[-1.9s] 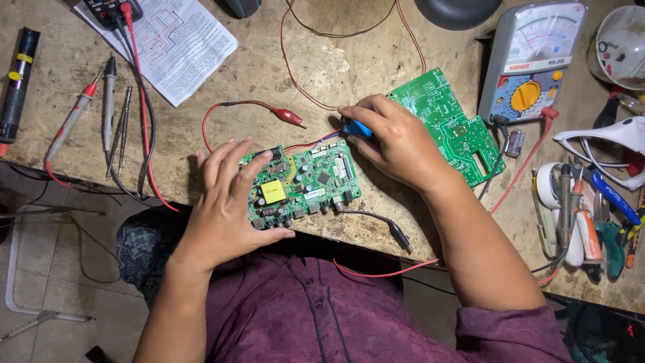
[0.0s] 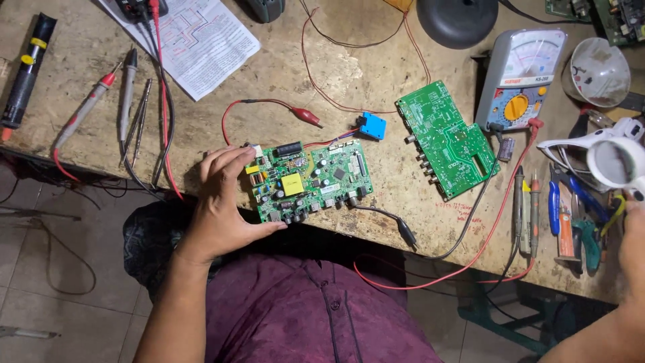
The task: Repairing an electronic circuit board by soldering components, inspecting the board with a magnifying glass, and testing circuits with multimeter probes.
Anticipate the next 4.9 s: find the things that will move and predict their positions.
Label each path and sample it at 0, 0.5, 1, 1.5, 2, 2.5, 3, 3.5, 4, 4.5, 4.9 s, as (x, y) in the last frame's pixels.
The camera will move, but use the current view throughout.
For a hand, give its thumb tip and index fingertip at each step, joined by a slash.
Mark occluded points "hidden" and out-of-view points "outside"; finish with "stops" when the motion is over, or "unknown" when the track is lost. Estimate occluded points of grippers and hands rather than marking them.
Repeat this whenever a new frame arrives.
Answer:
white magnifying glass: (627, 171) (349, 170) (353, 199) (357, 197) (359, 197) (370, 192) (366, 195) (369, 190) (375, 183) stops
left hand: (287, 225)/(253, 153) (283, 217)/(249, 154) (289, 212)/(248, 151) (289, 209)/(246, 150) stops
right hand: (623, 200)/(626, 202) (375, 188)/(364, 157) (377, 211)/(363, 185) (380, 210)/(369, 184) (384, 210)/(372, 182) (382, 206)/(382, 179) (389, 208)/(378, 180) (391, 207)/(383, 179) (389, 203)/(388, 172) stops

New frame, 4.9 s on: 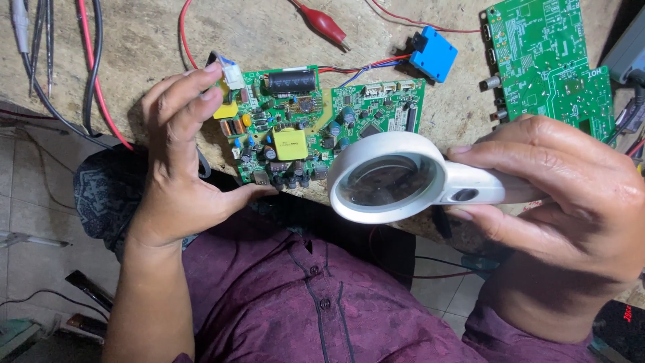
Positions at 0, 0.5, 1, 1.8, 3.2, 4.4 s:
white magnifying glass: (437, 180) (436, 183) (420, 193) (428, 193) outside outside
left hand: (284, 182)/(214, 95) (283, 184)/(213, 93) (286, 180)/(214, 94) (285, 180)/(215, 94) (276, 198)/(227, 87) (265, 204)/(183, 101)
right hand: (446, 207)/(458, 154) (445, 209)/(456, 158) (454, 218)/(441, 169) (455, 214)/(450, 167) outside outside

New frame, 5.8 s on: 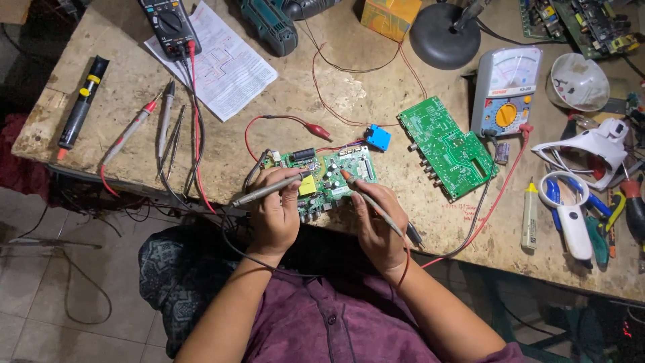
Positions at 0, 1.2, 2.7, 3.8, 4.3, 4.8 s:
grey multimeter probe with black lead: (270, 189) (291, 200) (297, 199) (293, 194) (297, 195) (312, 186)
grey multimeter probe with red lead: (371, 203) (371, 211) (367, 212) (361, 218) stops
left hand: (294, 180)/(296, 172) (317, 192)/(315, 187) (322, 194)/(319, 188) (319, 189)/(316, 185) (324, 187)/(321, 181) (332, 185)/(327, 178)
right hand: (357, 194)/(359, 181) (349, 199)/(349, 197) (345, 199)/(346, 196) (338, 204)/(338, 200) stops

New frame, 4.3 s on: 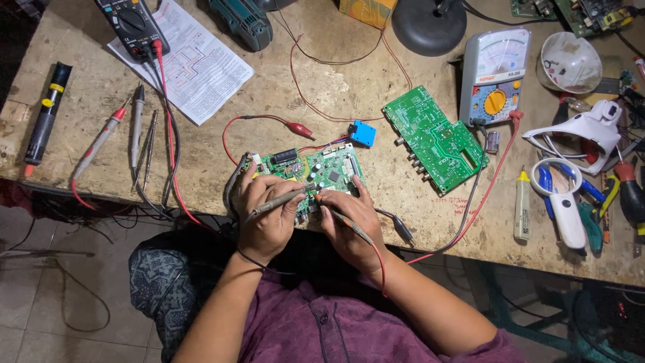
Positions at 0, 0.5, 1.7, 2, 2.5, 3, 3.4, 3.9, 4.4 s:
grey multimeter probe with black lead: (277, 202) (293, 191) (301, 188) (299, 188) (301, 190) (291, 190) (283, 198) stops
left hand: (305, 192)/(302, 185) (314, 189)/(309, 181) (322, 188)/(312, 182) (321, 187)/(311, 184) (320, 188)/(311, 183) (313, 187)/(307, 185) (304, 193)/(301, 189) stops

